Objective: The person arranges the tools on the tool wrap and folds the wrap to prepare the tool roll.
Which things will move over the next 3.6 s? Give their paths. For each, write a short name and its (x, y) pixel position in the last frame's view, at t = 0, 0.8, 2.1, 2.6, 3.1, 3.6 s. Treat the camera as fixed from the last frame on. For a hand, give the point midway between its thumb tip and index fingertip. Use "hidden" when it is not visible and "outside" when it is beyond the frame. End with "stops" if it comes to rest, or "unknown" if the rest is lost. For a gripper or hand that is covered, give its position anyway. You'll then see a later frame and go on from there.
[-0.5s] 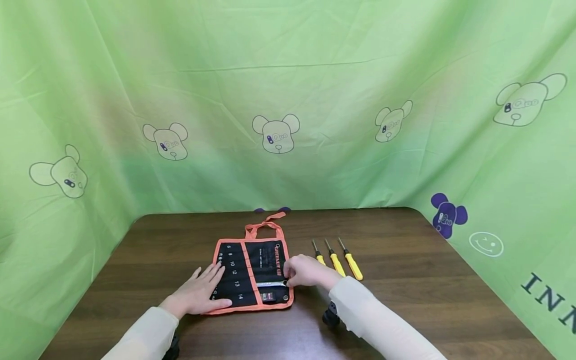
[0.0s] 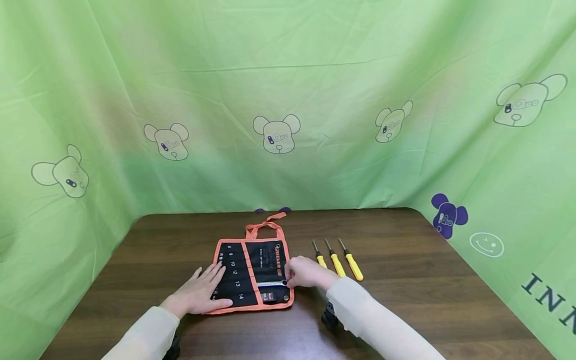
right hand: (303, 285) (287, 283) (298, 243) (318, 232) (344, 230) (359, 241)

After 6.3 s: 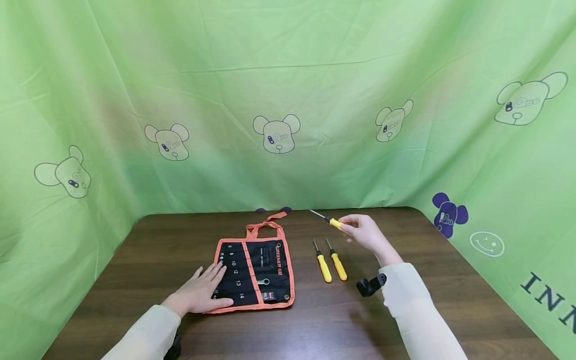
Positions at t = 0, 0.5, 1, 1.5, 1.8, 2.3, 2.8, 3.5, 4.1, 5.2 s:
yellow-handled screwdriver: (335, 223) (321, 220) (307, 224) (293, 238) (287, 248) (282, 261) (277, 265) (268, 267) (266, 269) (260, 269)
right hand: (355, 225) (342, 221) (327, 224) (312, 236) (306, 244) (300, 258) (294, 262) (285, 268) (283, 269) (277, 268)

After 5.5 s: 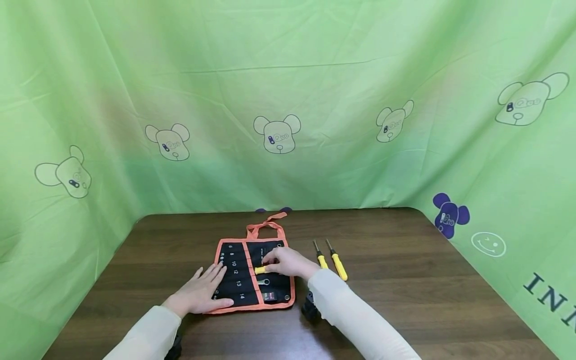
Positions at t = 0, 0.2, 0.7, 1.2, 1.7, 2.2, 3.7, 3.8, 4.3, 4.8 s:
yellow-handled screwdriver: (337, 263) (337, 263) (337, 263) (337, 263) (337, 263) (337, 263) (336, 259) (336, 256) (331, 243) (319, 232)
right hand: (279, 265) (283, 257) (296, 239) (314, 230) (333, 229) (346, 238) (352, 260) (352, 258) (348, 244) (338, 235)

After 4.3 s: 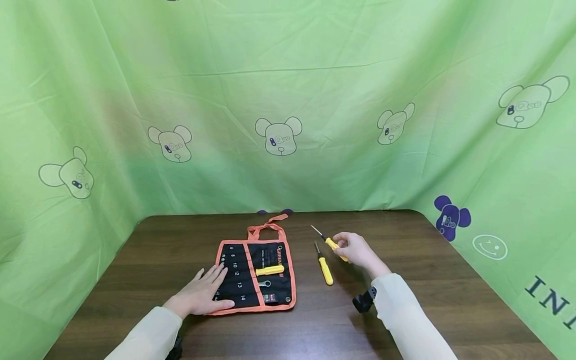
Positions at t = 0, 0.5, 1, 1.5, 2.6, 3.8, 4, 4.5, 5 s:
yellow-handled screwdriver: (332, 245) (320, 234) (309, 223) (294, 223) (280, 246) (278, 260) (275, 260) (267, 261) (265, 263)
right hand: (349, 246) (339, 236) (326, 225) (312, 223) (298, 244) (296, 258) (292, 258) (286, 259) (283, 263)

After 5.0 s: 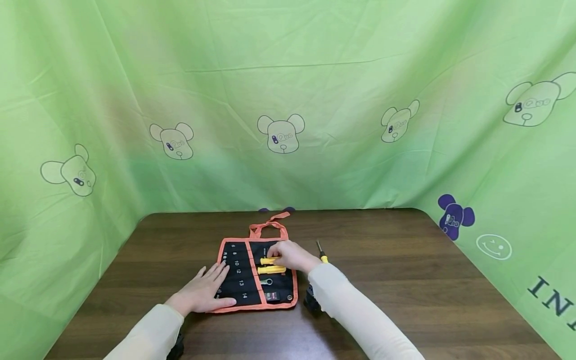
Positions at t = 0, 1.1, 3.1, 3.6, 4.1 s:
right hand: (285, 261) (282, 259) (311, 229) (327, 236) (336, 250)

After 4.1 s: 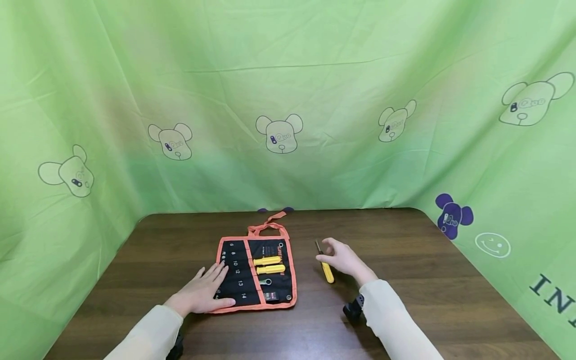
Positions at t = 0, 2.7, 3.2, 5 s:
yellow-handled screwdriver: (326, 266) (305, 240) (295, 239) (267, 252)
right hand: (335, 249) (323, 240) (314, 239) (287, 249)

